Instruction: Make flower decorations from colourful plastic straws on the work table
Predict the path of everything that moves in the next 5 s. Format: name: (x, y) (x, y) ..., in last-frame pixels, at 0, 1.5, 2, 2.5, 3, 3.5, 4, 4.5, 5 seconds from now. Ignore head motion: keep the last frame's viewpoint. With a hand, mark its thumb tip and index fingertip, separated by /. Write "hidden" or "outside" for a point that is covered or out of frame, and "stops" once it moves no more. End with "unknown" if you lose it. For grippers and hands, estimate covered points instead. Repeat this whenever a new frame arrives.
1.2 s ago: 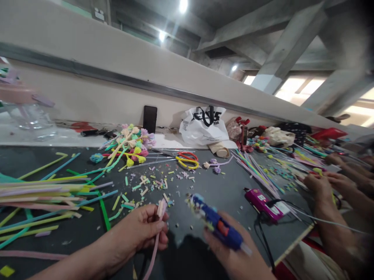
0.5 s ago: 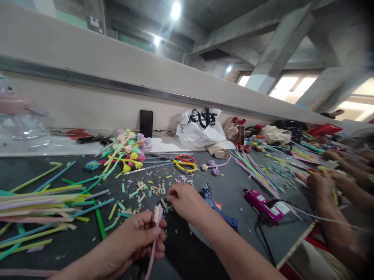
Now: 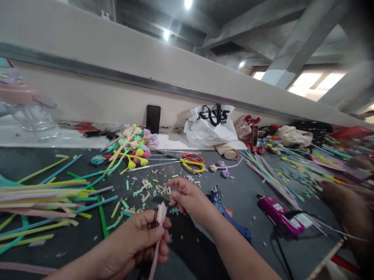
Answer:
pink straw flower stem: (158, 241) (157, 245) (154, 245) (155, 246) (154, 246) (155, 250) (157, 253) (157, 254) (160, 249)
left hand: (170, 229)/(169, 228) (165, 224)/(166, 228) (163, 216)/(165, 228) (163, 219)/(169, 231) (163, 220)/(168, 229) (166, 220)/(172, 236) (164, 218)/(167, 228) (166, 223)/(166, 237) (166, 222)/(172, 230)
right hand: (173, 194)/(168, 191) (161, 206)/(166, 209) (161, 206)/(167, 213) (160, 212)/(160, 210) (163, 210)/(160, 207) (163, 219)/(163, 215) (165, 214)/(164, 212) (165, 221)/(163, 217) (172, 217)/(159, 208)

